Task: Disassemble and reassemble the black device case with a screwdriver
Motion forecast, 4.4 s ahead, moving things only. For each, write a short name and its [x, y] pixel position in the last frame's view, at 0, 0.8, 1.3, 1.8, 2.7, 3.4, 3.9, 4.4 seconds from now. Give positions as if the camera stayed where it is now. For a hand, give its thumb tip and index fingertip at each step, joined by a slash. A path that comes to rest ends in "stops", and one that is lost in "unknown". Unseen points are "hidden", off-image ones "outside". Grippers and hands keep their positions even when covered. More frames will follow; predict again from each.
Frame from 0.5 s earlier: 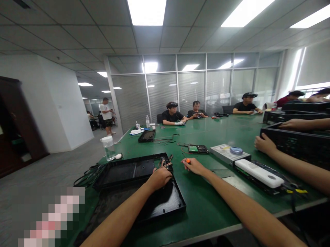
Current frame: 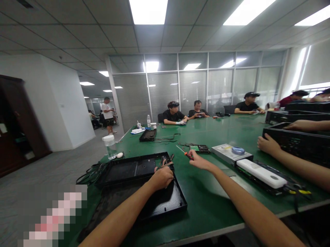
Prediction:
orange-handled screwdriver: [186, 154] [182, 165] [182, 167] [178, 167] [174, 169] [175, 169] [174, 167] [185, 154]
right hand: [189, 161]/[187, 155] [186, 156]/[187, 158] [183, 160]/[185, 162] [176, 159]/[179, 160] [174, 162]/[178, 161] [174, 162]/[179, 161] [173, 162]/[174, 159] [192, 150]/[191, 156]

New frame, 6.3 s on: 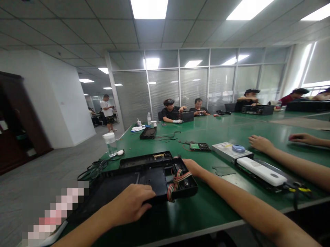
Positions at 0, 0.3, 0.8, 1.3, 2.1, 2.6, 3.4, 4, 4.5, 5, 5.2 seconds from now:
orange-handled screwdriver: hidden [191, 153] [177, 162] [177, 162] [179, 160] [182, 157] [179, 154] [182, 163] [181, 165] [177, 163] [174, 162]
black case half with ribbon cables: [137, 187] [142, 196] stops
left hand: [151, 206]/[153, 205] [151, 222]/[152, 216] [148, 175]/[150, 172] [152, 176]/[152, 177] [166, 169]/[169, 169] [173, 172]/[174, 173] stops
right hand: [176, 168]/[177, 166] [190, 156]/[190, 156] [177, 167]/[178, 165] [177, 166]/[178, 166] [179, 164]/[179, 164] [181, 161]/[182, 161] [185, 154]/[185, 153] [186, 154]/[187, 156] [185, 157]/[185, 158] [179, 154]/[180, 153] [171, 154]/[177, 153]

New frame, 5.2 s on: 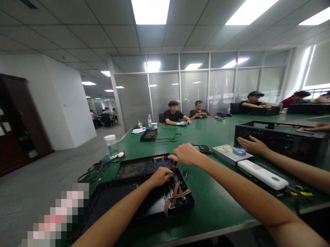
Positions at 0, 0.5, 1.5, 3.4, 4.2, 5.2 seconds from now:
orange-handled screwdriver: [175, 165] [175, 165] [189, 159] hidden [187, 164] [180, 155]
black case half with ribbon cables: [141, 200] [141, 200] [141, 200] hidden [136, 168] [136, 168]
black case half with small circuit board: [146, 167] [146, 167] [146, 167] [141, 176] [140, 200] [140, 200]
left hand: [172, 176]/[174, 178] [171, 176]/[174, 177] [172, 176]/[174, 177] [138, 199]/[139, 199] [169, 181]/[173, 179] unknown
right hand: [171, 156]/[177, 156] [174, 155]/[178, 154] [198, 156]/[196, 160] unknown

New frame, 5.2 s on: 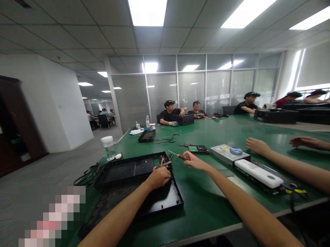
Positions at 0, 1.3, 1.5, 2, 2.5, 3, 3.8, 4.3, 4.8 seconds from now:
orange-handled screwdriver: [178, 156] [175, 166] [174, 166] [173, 165] [184, 162] [184, 153] [185, 225] [182, 217] hidden
black case half with ribbon cables: [134, 169] [134, 169] [134, 169] [134, 169] [134, 169] [134, 169] [134, 170] [135, 168] [133, 182]
black case half with small circuit board: [138, 202] [138, 202] [138, 202] [138, 202] [138, 202] [138, 202] [141, 203] [140, 202] [144, 159]
right hand: [184, 161]/[183, 158] [175, 158]/[175, 158] [171, 157]/[177, 157] [170, 159]/[175, 157] [190, 153]/[189, 159] [192, 151]/[192, 156] [187, 219]/[185, 218] [189, 215]/[184, 213] [175, 174]/[172, 169]

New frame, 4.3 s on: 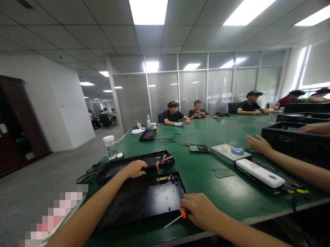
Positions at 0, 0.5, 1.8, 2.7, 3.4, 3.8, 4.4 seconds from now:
orange-handled screwdriver: [182, 215] hidden [176, 165] [179, 164] [182, 159] [182, 158] [179, 152]
black case half with ribbon cables: [136, 167] [134, 180] [139, 195] [138, 199] stops
black case half with small circuit board: [141, 200] [145, 158] [145, 167] stops
left hand: [145, 174]/[147, 171] [145, 199]/[146, 198] [145, 176]/[152, 169] [168, 172]/[172, 171] [170, 174]/[173, 175] [168, 176]/[171, 176] [171, 174]/[172, 174]
right hand: [189, 214]/[185, 211] [175, 173]/[172, 168] [176, 169]/[180, 173] [176, 167]/[181, 171] [180, 162]/[182, 163] [181, 162]/[183, 162] [184, 157]/[184, 154]

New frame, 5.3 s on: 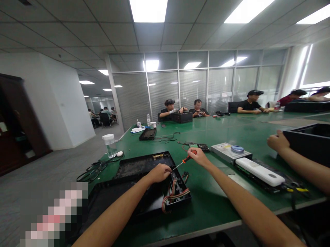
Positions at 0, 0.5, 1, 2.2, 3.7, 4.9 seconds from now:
orange-handled screwdriver: [184, 161] [181, 162] [174, 162] [172, 161] [189, 146] [171, 174]
black case half with ribbon cables: [138, 196] [138, 196] [138, 196] [138, 196] [138, 196] [141, 182]
left hand: [170, 173]/[172, 173] [170, 172]/[173, 173] [170, 172]/[172, 174] [169, 173]/[172, 174] [153, 182]/[154, 184] [145, 175]/[146, 172]
right hand: [188, 153]/[190, 157] [185, 156]/[186, 159] [173, 155]/[176, 154] [171, 154]/[175, 155] [185, 153]/[187, 153] [175, 176]/[173, 173]

